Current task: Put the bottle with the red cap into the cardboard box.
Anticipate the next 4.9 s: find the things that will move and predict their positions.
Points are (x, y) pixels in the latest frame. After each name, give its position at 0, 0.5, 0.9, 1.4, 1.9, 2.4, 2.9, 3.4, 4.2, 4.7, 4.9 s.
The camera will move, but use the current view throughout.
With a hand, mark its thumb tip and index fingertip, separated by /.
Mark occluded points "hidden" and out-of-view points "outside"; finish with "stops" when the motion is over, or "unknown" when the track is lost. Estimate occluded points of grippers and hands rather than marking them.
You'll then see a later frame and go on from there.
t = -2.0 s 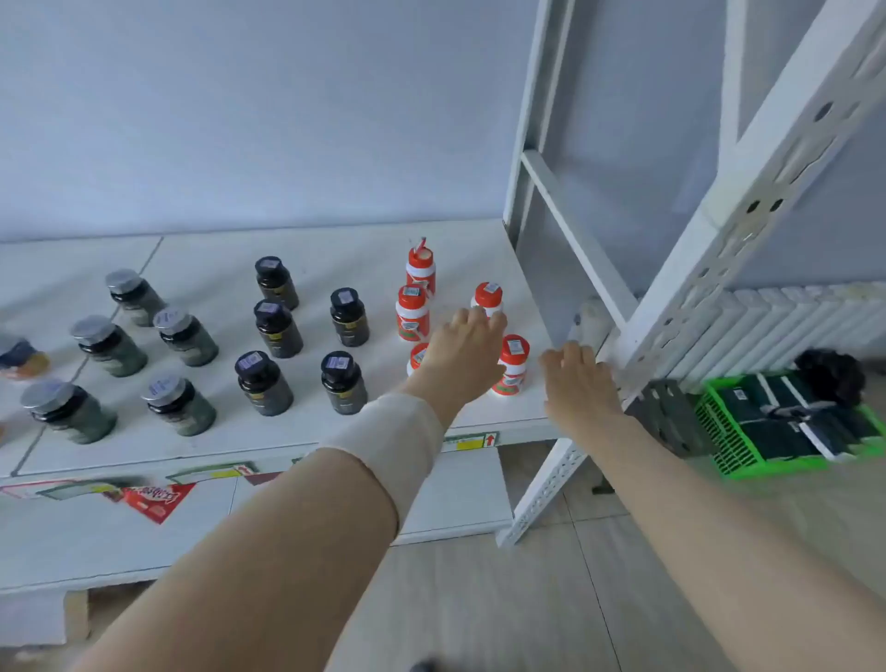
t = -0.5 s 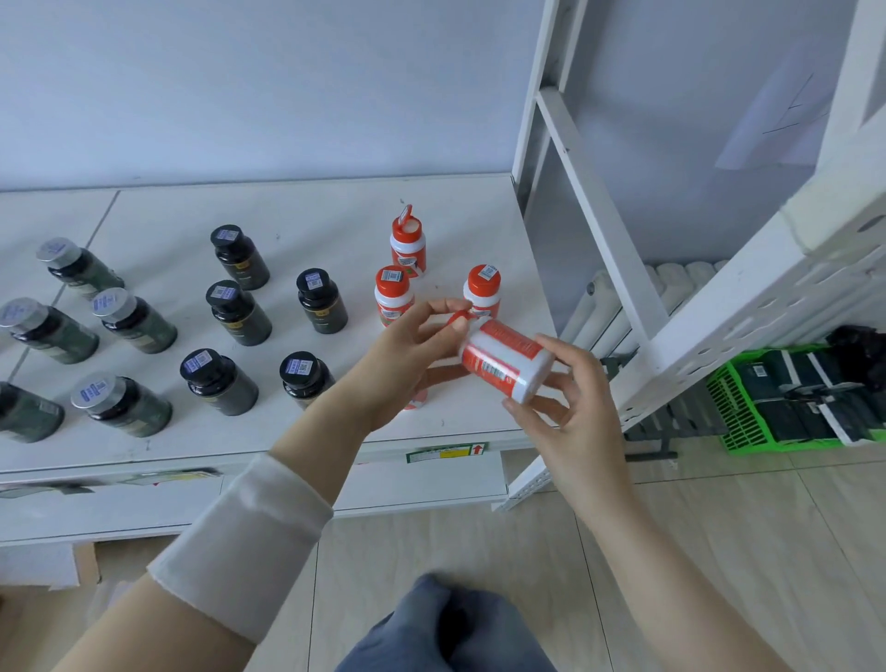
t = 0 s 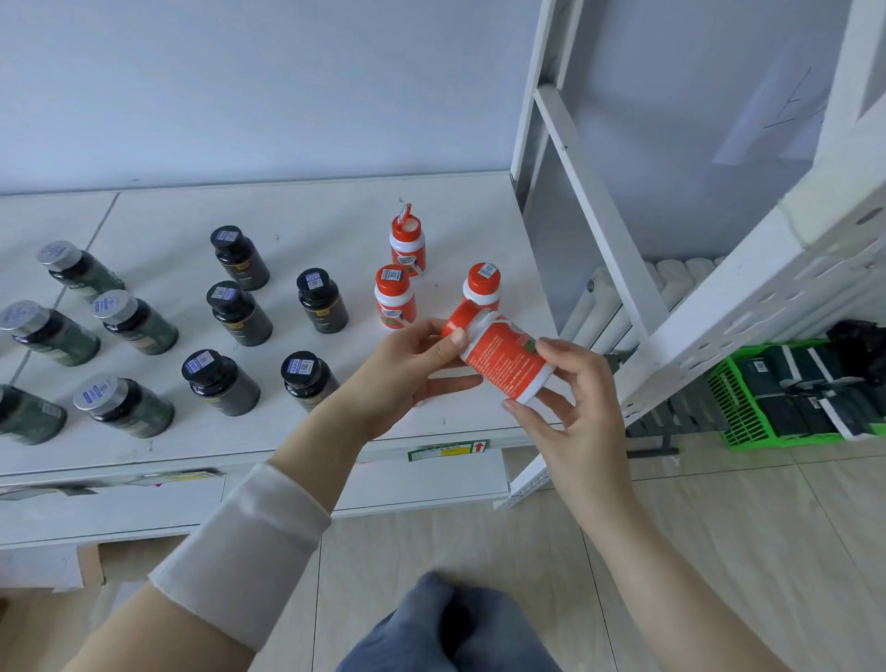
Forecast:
red-capped white bottle: (408, 392) (408, 392) (408, 392) (408, 392) (408, 392) (387, 382) (369, 372) (359, 343) (366, 354) (376, 354) (390, 357)
left hand: (461, 333)/(475, 334) (465, 327)/(483, 311) (478, 308)/(490, 306) (483, 317)/(495, 320) (510, 378)/(510, 337) (466, 367)/(455, 310) (371, 324)/(383, 336) (363, 299)/(388, 280) (352, 338)/(363, 303) (350, 330)/(367, 316) (379, 346)/(381, 311)
right hand: (496, 403)/(531, 346) (508, 394)/(536, 348) (509, 384)/(532, 352) (499, 377)/(538, 341) (551, 402)/(559, 340) (536, 403)/(548, 337) (434, 369)/(453, 332) (400, 357)/(405, 347) (401, 384)/(429, 349) (392, 396)/(425, 348) (408, 402)/(439, 344)

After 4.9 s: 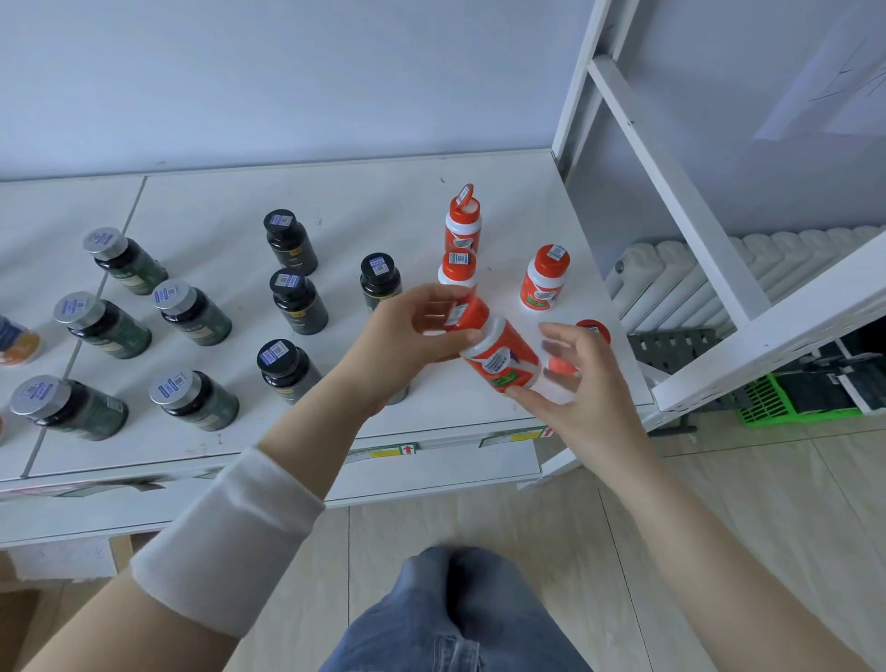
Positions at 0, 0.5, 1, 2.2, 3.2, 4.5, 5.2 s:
red-capped white bottle: (493, 345) (469, 357) stops
red-capped white bottle: (544, 277) (544, 277) (544, 277) (567, 241) (572, 242) (548, 250) (548, 250)
left hand: (475, 334)/(471, 297) (479, 357)/(477, 319) (560, 276)/(552, 221) (536, 223)/(537, 203) (530, 213)/(547, 249) (481, 282)/(478, 241) (421, 249)/(424, 227)
right hand: (504, 390)/(534, 330) (568, 348)/(578, 287) (585, 297)/(610, 242) (595, 257)/(616, 211) (571, 250)/(611, 187) (577, 272)/(590, 215) (465, 285)/(488, 233)

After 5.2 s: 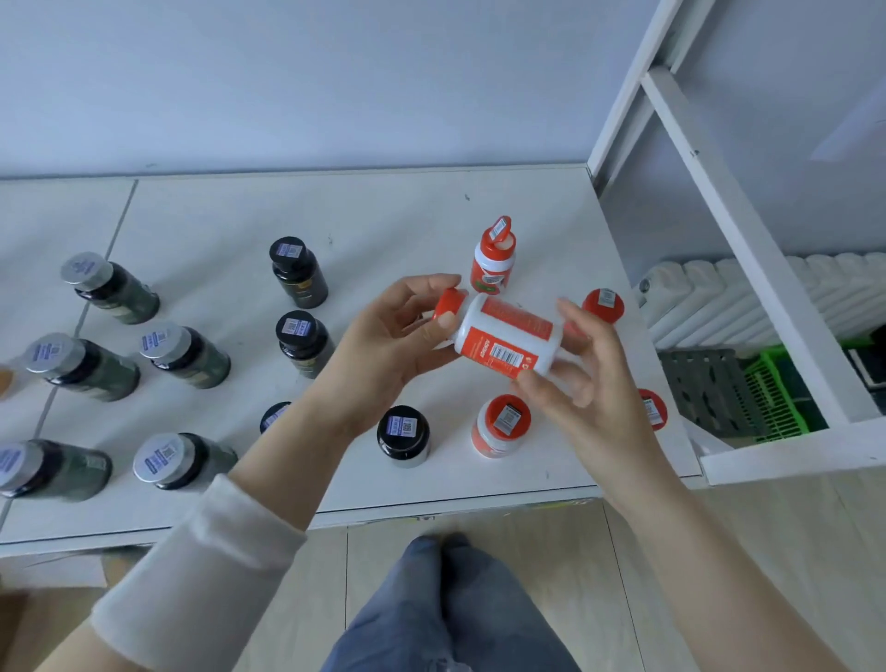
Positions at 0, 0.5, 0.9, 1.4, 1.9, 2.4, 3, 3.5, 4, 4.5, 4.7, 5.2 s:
red-capped white bottle: (500, 333) (512, 327) (507, 320) (525, 303) (503, 326) (506, 320) stops
white bottle with open red flip cap: (493, 259) (493, 259) (493, 259) (493, 259) (493, 259) (493, 259) (537, 223) (540, 231) (560, 235) (547, 237) (503, 249) (232, 406)
left hand: (461, 316)/(463, 287) (458, 302)/(472, 289) (437, 266)/(485, 290) (508, 273)/(509, 232) (507, 329)/(526, 301) (512, 267)/(499, 226) (514, 179)/(518, 205) (535, 206)/(524, 175) (571, 258)/(576, 182) (503, 210)/(529, 234) (466, 217)/(493, 244) (224, 380)/(196, 367)
right hand: (518, 374)/(545, 305) (515, 355)/(555, 296) (498, 355)/(542, 288) (505, 365)/(552, 315) (598, 331)/(620, 252) (580, 303)/(597, 235) (561, 232)/(554, 226) (537, 287)/(559, 240) (538, 297)/(555, 237) (536, 289)/(570, 213) (529, 304)/(566, 207) (384, 410)/(344, 338)

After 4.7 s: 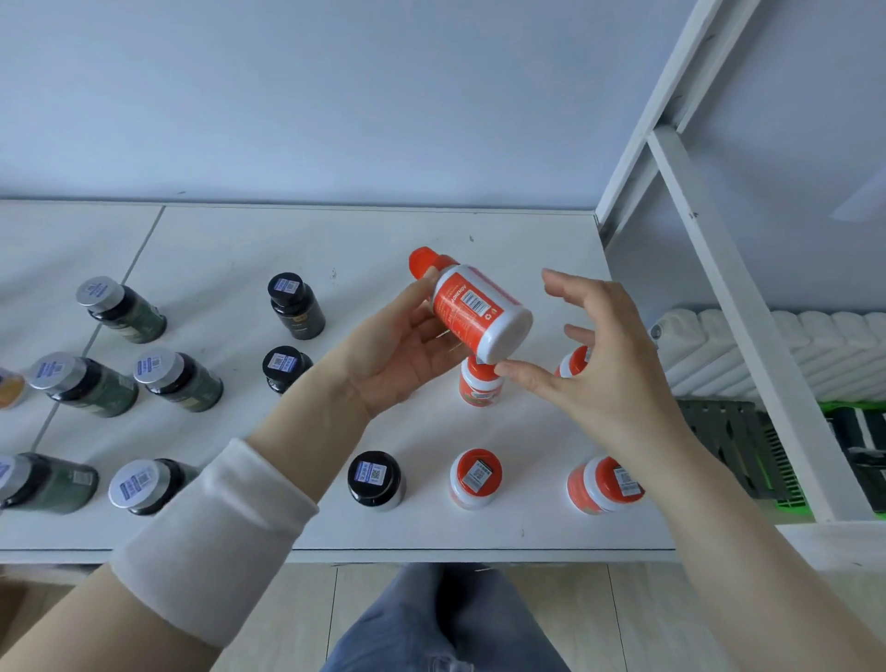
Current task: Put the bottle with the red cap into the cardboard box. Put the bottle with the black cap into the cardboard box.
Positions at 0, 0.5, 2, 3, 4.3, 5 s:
white bottle with open red flip cap: (476, 308) (181, 456) outside outside outside hidden
left hand: (443, 273)/(474, 298) (184, 424)/(160, 409) outside outside outside outside
right hand: (493, 368)/(539, 271) (348, 458)/(312, 385) outside outside outside outside

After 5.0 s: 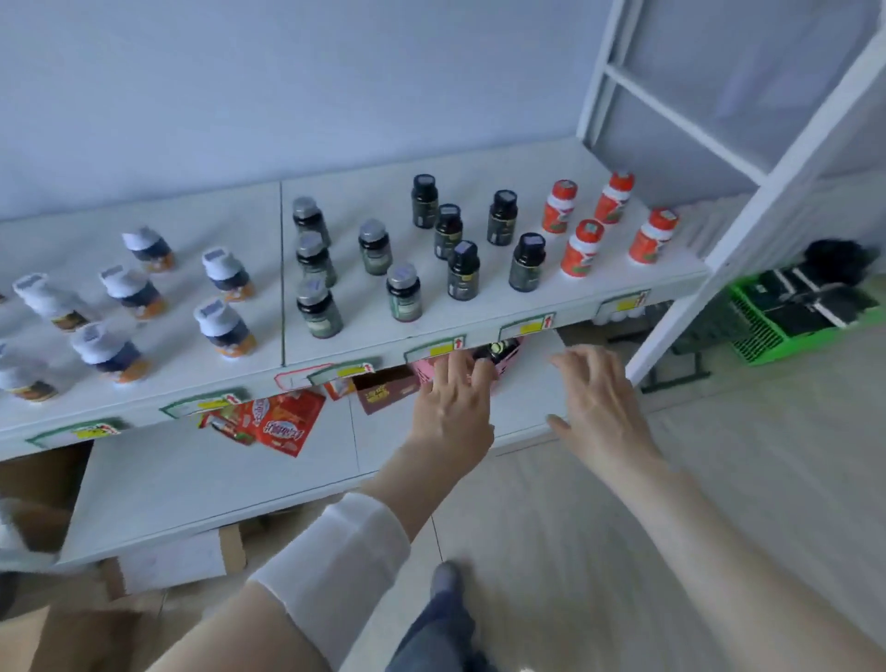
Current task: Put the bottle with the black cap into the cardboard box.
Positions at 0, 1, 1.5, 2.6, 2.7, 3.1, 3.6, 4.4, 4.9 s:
black-capped dark bottle: (526, 262) (570, 208) (566, 197) (559, 211) (553, 217) (550, 220) (539, 245) (533, 262) (533, 262)
black-capped dark bottle: (462, 270) (462, 270) (462, 270) (462, 270) (462, 270) (462, 270) (462, 270) (466, 270) (488, 227)
left hand: (478, 442)/(478, 389) (544, 207)/(543, 191) (534, 197)/(526, 192) (534, 203)/(526, 190) (528, 206)/(523, 201) (526, 207)/(520, 205) (541, 240)/(544, 215) (477, 261)/(466, 240) (462, 212)/(459, 204)
right hand: (557, 438)/(557, 374) (591, 215)/(595, 190) (578, 231)/(578, 186) (567, 242)/(578, 198) (571, 238)/(576, 191) (564, 242)/(572, 202) (580, 245)/(574, 198) (548, 242)/(541, 204) (506, 241)/(510, 189)

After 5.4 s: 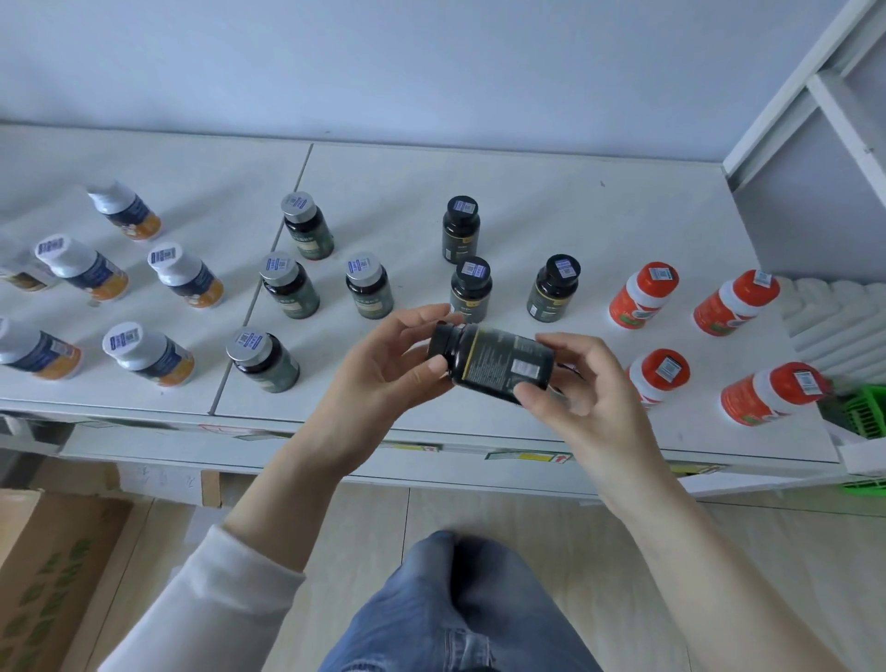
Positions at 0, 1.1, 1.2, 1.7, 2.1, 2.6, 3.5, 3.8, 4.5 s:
black-capped dark bottle: (493, 362) (485, 356) (487, 352) (468, 376) stops
black-capped dark bottle: (552, 287) (552, 287) (552, 287) (552, 287) (552, 287) (582, 270) (589, 268) (590, 273) (593, 264)
left hand: (444, 361)/(454, 319) (450, 350)/(448, 310) (453, 348)/(452, 309) (468, 378)/(488, 347) (510, 343)/(514, 306) (574, 255)/(565, 229) (556, 262)/(559, 217) (564, 266)/(559, 225) (560, 251)/(566, 213)
right hand: (510, 393)/(534, 343) (497, 401)/(522, 344) (496, 401)/(523, 345) (570, 373)/(588, 291) (600, 365)/(617, 291) (623, 286)/(637, 249) (614, 298)/(631, 250) (617, 299)/(632, 249) (622, 293)/(639, 246)

